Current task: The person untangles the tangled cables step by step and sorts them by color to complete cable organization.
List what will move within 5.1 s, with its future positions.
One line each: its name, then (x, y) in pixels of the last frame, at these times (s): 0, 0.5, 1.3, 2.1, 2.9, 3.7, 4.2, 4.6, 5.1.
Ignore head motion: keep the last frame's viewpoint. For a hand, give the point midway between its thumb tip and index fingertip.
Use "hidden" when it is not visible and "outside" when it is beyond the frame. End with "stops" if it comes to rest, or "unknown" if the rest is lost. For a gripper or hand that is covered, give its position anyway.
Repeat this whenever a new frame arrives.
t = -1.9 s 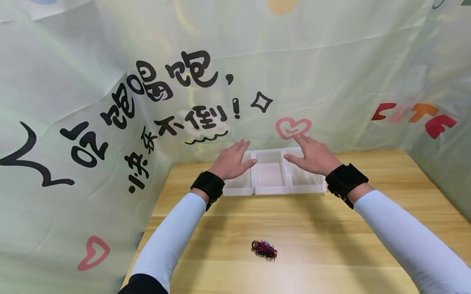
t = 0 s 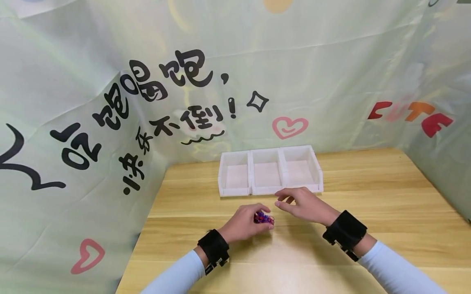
tangled bundle of colored wires: (263, 218) (265, 201) (267, 193) (264, 198) (261, 194) (231, 184) (243, 190) (244, 190) (247, 194)
thin black wire: hidden hidden hidden hidden hidden (308, 162) (304, 149) (303, 150) (300, 173)
left hand: (276, 222) (276, 201) (270, 186) (272, 186) (275, 189) (249, 184) (255, 185) stops
right hand: (279, 202) (274, 206) (277, 197) (277, 201) (275, 200) (318, 173) (316, 159) (313, 156) (312, 157)

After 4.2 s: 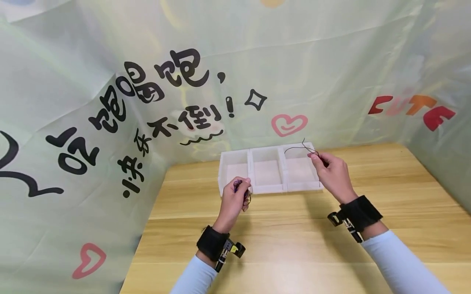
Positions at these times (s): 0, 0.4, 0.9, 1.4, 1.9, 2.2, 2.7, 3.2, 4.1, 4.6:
tangled bundle of colored wires: (242, 190) (243, 190) (246, 194) (249, 197) (250, 198) (253, 198) (257, 200) (243, 194) (249, 199) (247, 205)
thin black wire: (302, 148) (301, 148) (299, 172) (302, 177) stops
thin black wire: hidden hidden hidden hidden hidden hidden (262, 195) (277, 182) (295, 168) (300, 160)
left hand: (255, 185) (254, 185) (256, 186) (257, 184) (258, 185) (261, 185) (266, 186) (257, 191) (261, 193) (257, 192)
right hand: (315, 156) (313, 154) (312, 154) (303, 160) (283, 176) (274, 185) (268, 198) (285, 185) (294, 169) (299, 157)

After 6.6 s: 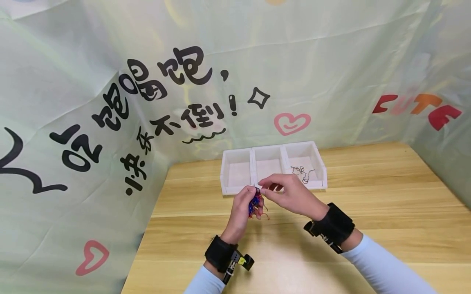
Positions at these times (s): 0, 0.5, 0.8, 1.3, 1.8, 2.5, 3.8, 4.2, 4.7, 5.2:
tangled bundle of colored wires: (255, 203) (256, 202) (255, 200) (257, 197) (248, 194) (250, 204) hidden (228, 198) stops
thin blue wire: hidden hidden (270, 187) (271, 191) (272, 195) (286, 193) hidden (280, 148) (274, 147) (271, 170)
thin black wire: hidden hidden hidden hidden hidden (276, 218) hidden (254, 193) (252, 186) (251, 185)
left hand: (262, 192) (263, 192) (261, 191) (270, 192) (257, 187) (266, 206) unknown
right hand: (264, 190) (267, 195) (278, 187) (272, 197) (281, 203) (297, 192) unknown

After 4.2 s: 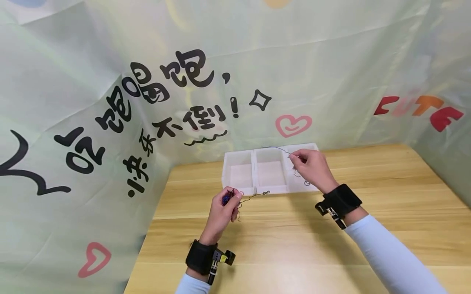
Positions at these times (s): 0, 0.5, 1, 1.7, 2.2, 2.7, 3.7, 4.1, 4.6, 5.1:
tangled bundle of colored wires: (230, 200) (230, 198) (231, 198) (236, 198) (244, 200) (246, 200) (249, 200) (244, 198) (248, 202) (237, 204)
thin blue wire: (282, 149) (276, 149) (275, 172) stops
thin black wire: (256, 194) (253, 188) (253, 186) (258, 188) (261, 199) (261, 201) (261, 201) (268, 205) (265, 206) (297, 168)
left hand: (245, 197) (242, 193) (243, 192) (249, 194) (258, 197) (260, 197) (259, 191) (251, 188) (250, 188) (243, 190)
right hand: (295, 158) (285, 156) (281, 154) (271, 170) (264, 190) (263, 201) (264, 199) (275, 191) (270, 210) (307, 178)

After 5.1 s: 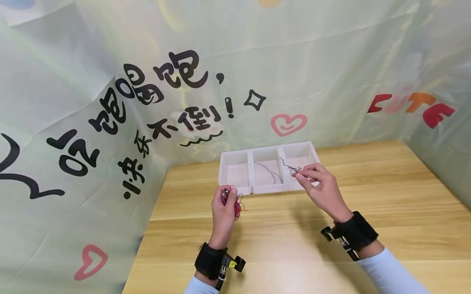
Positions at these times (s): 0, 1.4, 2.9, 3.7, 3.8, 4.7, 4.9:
tangled bundle of colored wires: (232, 203) (241, 209) (253, 211) (249, 206) (249, 206) (237, 204) (235, 204)
thin black wire: (291, 167) (301, 170) stops
thin red wire: hidden hidden hidden (266, 200) (267, 202) (267, 180) (267, 175)
left hand: (238, 190) (251, 198) (258, 194) stops
right hand: (301, 177) (306, 159) (263, 200) (278, 203) (277, 204) unknown

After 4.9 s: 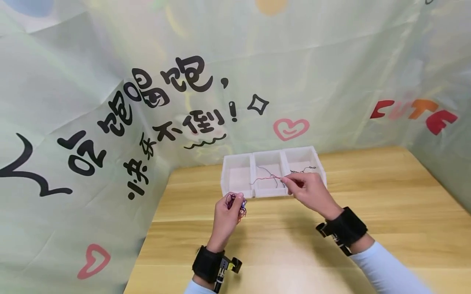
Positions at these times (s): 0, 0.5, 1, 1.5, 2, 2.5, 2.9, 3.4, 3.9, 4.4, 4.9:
tangled bundle of colored wires: (237, 206) (237, 208) (233, 210) (235, 210) (242, 209) (246, 208) (249, 209) (252, 210) (252, 208) stops
thin red wire: (269, 178) (255, 165) (243, 164) (240, 178) stops
left hand: (247, 199) (245, 204) (245, 209) (248, 208) (253, 205) (256, 203) (260, 203) stops
right hand: (287, 184) (262, 168) (248, 165) (246, 166) (252, 177) (257, 190) (259, 202) (265, 209) (270, 211) (274, 202) (270, 219)

